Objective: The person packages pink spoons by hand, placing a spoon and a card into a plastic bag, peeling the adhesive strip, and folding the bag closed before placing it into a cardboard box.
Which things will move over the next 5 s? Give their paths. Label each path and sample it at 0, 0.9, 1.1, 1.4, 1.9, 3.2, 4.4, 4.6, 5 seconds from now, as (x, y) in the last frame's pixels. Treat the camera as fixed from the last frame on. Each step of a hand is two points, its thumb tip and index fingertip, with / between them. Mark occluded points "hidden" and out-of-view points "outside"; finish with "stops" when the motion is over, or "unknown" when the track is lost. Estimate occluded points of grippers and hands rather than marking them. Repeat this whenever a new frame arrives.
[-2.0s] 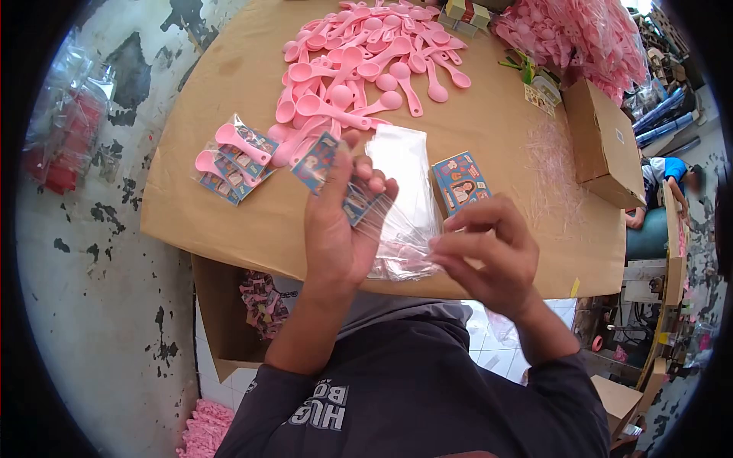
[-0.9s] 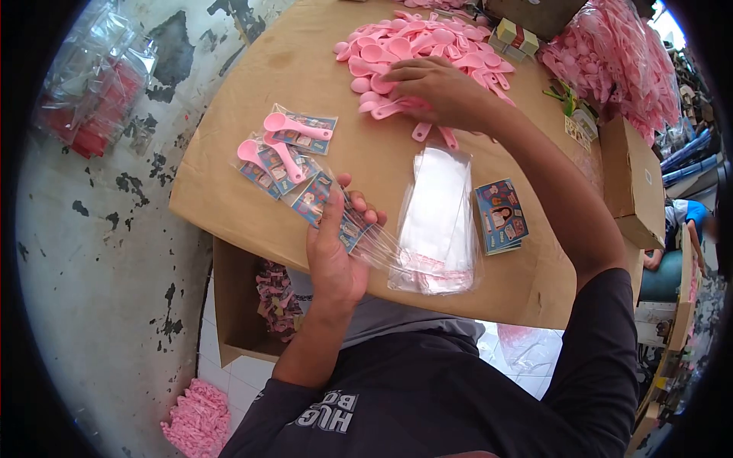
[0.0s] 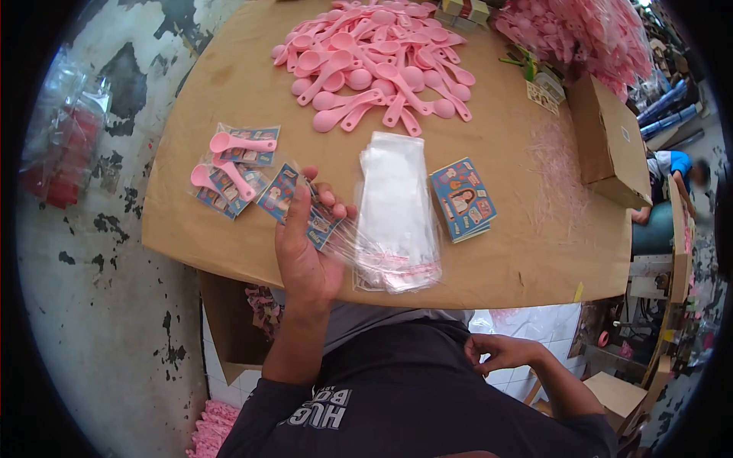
clear bag with blue card: (312, 215) (325, 212) (322, 212) (322, 214) (319, 214) (310, 215) (289, 203) (293, 200) (318, 216)
pink plastic spoon: hidden hidden hidden hidden hidden hidden (461, 119) (453, 238) (373, 224)
left hand: (294, 184)/(310, 168) (310, 183)/(327, 164) (309, 183)/(323, 163) (309, 186)/(324, 167) (307, 186)/(321, 165) (298, 187)/(311, 164) (271, 178)/(287, 152) (261, 180)/(275, 151) (282, 193)/(303, 160)
right hand: (472, 370)/(469, 357) (477, 380)/(472, 362) (472, 375)/(468, 360) (470, 373)/(468, 361) (472, 378)/(468, 360) (466, 369)/(470, 354) (475, 146)/(478, 143) (463, 252)/(466, 235) (414, 247)/(410, 226)

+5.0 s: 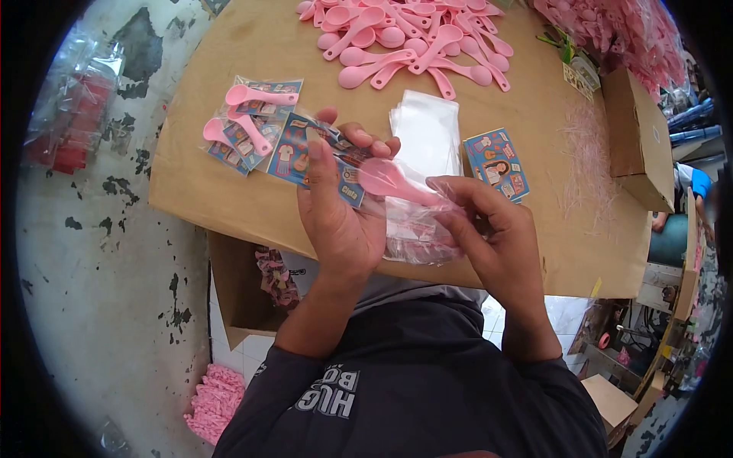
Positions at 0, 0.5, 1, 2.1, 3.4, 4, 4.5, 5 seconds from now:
clear bag with blue card: (341, 172) (388, 186) (378, 172) (464, 216) (437, 229) (459, 203) (467, 222) (457, 232)
pink plastic spoon: (401, 187) (385, 164) (374, 153) (479, 180) (439, 190) (463, 175) (473, 182) (464, 199)
left hand: (302, 142)/(328, 109) (353, 148)/(396, 122) (358, 129)/(400, 112) (480, 187)/(474, 127) (425, 202)/(429, 168) (445, 169)/(446, 142) (431, 176)/(450, 169) (426, 214)/(445, 202)
right hand: (443, 216)/(440, 193) (437, 219)/(452, 195) (487, 213)/(477, 193) (524, 172)/(559, 137) (499, 218)/(496, 190) (489, 182)/(486, 170) (508, 195)/(502, 191) (501, 212)/(494, 207)

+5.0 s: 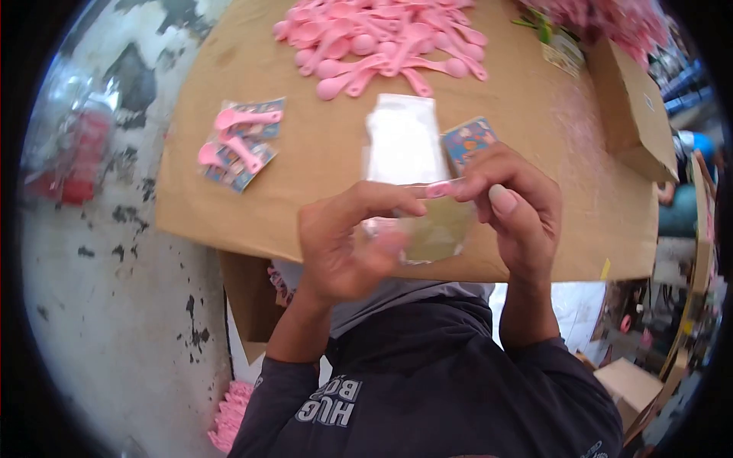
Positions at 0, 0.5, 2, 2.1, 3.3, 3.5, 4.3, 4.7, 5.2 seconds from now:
clear bag with blue card: (433, 224) (348, 159) (259, 105) stops
pink plastic spoon: (436, 190) (362, 144) (256, 100) stops
clear plastic bag: hidden hidden (355, 138) (360, 150) (373, 156) (363, 157) (362, 156) (386, 157) (423, 160)
blue illustrated card: (471, 142) (471, 142) (477, 157) (478, 158) (446, 183) (440, 184) (440, 195) (438, 190) (454, 192)
left hand: (396, 209)/(414, 195) (323, 165)/(332, 134) (360, 168)/(372, 146) (356, 166)/(375, 146) (366, 145)/(378, 116) (364, 148)/(379, 123) (359, 146)/(373, 119) (394, 153)/(404, 121) (436, 161)/(445, 135)
right hand: (474, 198)/(466, 194) (465, 187)/(471, 149) (484, 161)/(508, 151) (484, 162)/(505, 157) (457, 196)/(452, 187) (453, 195)/(448, 185) (455, 208)/(450, 198) (456, 201)/(450, 192) (468, 201)/(460, 194)

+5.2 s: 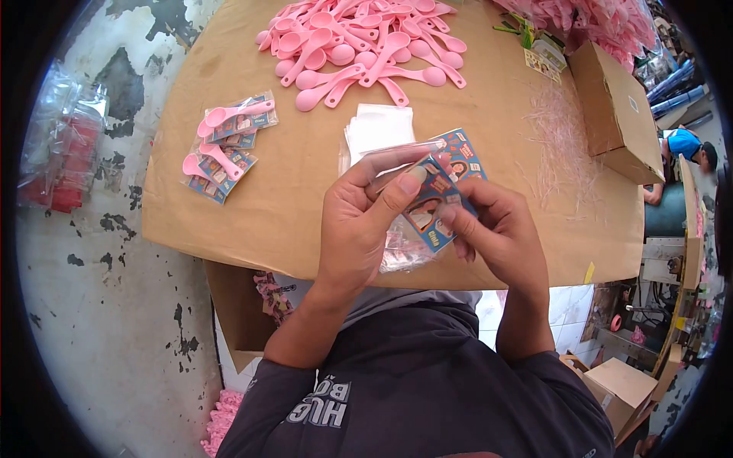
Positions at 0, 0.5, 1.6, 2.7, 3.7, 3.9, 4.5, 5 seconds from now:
clear plastic bag: (395, 172) (384, 168) (357, 220) (287, 202) (288, 187) (318, 200) (354, 207) (397, 253)
blue illustrated card: (428, 203) (408, 183) (344, 212) (268, 190) (270, 176) (290, 183) (331, 195) (390, 232)
pink plastic spoon: (439, 63) (439, 63) (439, 63) (439, 63) (370, 217) (335, 198) (340, 182) (392, 222)
left hand: (407, 173)/(418, 146) (379, 166)/(388, 137) (315, 174)/(289, 109) (235, 160)/(254, 132) (218, 161)/(245, 124) (245, 160)/(281, 119) (307, 150)/(345, 121) (352, 170)/(401, 147)
right hand: (442, 212)/(434, 204) (441, 204)/(434, 199) (391, 206)/(393, 197) (449, 154)/(454, 141) (412, 239)/(403, 221) (393, 233)/(385, 210) (416, 258)/(417, 237) (403, 238)/(382, 219)

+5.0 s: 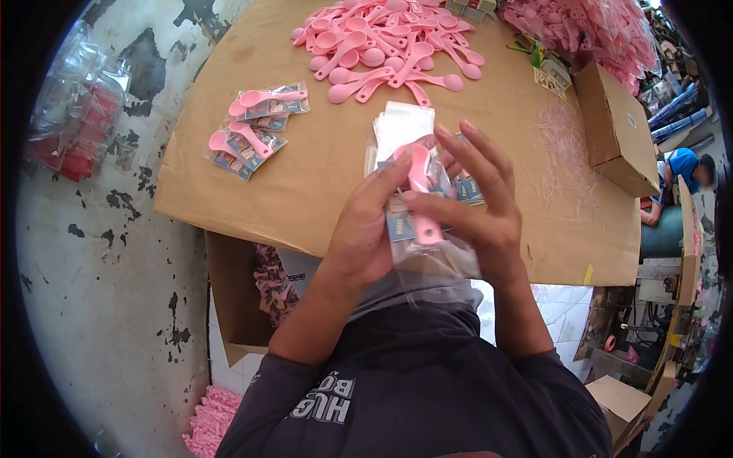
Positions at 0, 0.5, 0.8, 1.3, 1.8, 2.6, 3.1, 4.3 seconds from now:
clear plastic bag: (424, 223) (405, 193) (423, 215) (453, 226) (428, 208) (445, 214) (442, 207) (257, 137)
blue illustrated card: (419, 204) (405, 200) (422, 220) (453, 229) (428, 211) (445, 216) (442, 212) (257, 138)
pink plastic spoon: (421, 195) (407, 162) (438, 185) (473, 214) (435, 180) (446, 185) (447, 181) (253, 132)
left hand: (391, 145)/(429, 135) (421, 166)/(415, 129) (438, 195)/(422, 135) (466, 221)/(469, 155) (437, 182)/(439, 161) (411, 190)/(425, 186) (436, 197)/(427, 150) (243, 152)/(247, 114)
right hand: (429, 210)/(416, 187) (444, 177)/(470, 121) (462, 157)/(468, 131) (505, 154)/(513, 143) (474, 180)/(468, 166) (486, 186)/(474, 194) (475, 193)/(490, 181) (596, 159)/(590, 144)

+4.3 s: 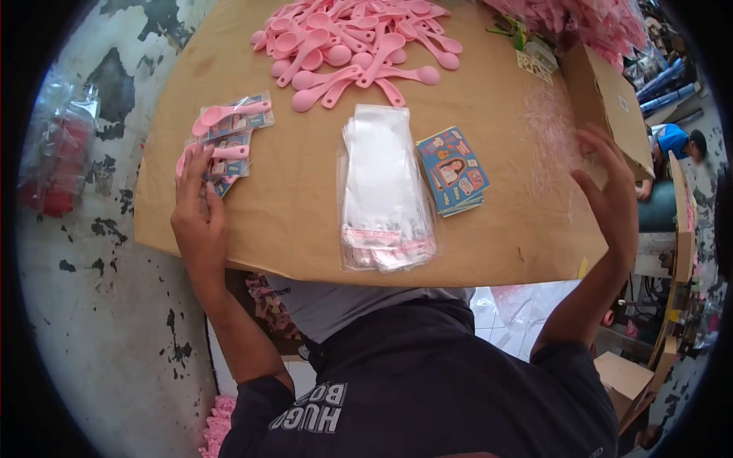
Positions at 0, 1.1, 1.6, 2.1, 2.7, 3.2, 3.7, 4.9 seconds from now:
clear plastic bag: (223, 158) (203, 158) stops
blue illustrated card: (223, 159) (204, 160) stops
pink plastic spoon: (218, 153) (201, 152) stops
clear plastic bag: (384, 183) (381, 183) (370, 166) (369, 170) (355, 182) (347, 186) (277, 164) (360, 179)
blue illustrated card: (452, 167) (462, 148) (481, 135) (532, 163) (415, 249) (368, 240) (357, 222) (417, 208)
left hand: (208, 180)/(206, 139) (368, 185)/(342, 183) (346, 170)/(334, 171) (355, 176)/(340, 181) (334, 183)/(331, 180) (316, 183)/(314, 188) (268, 171)/(276, 162) (361, 176)/(364, 146)
right hand: (592, 158)/(584, 141) (462, 160)/(474, 163) (478, 158)/(479, 152) (511, 164)/(512, 164) (441, 245)/(443, 236) (410, 234)/(410, 216) (389, 225)/(392, 210) (435, 198)/(428, 191)

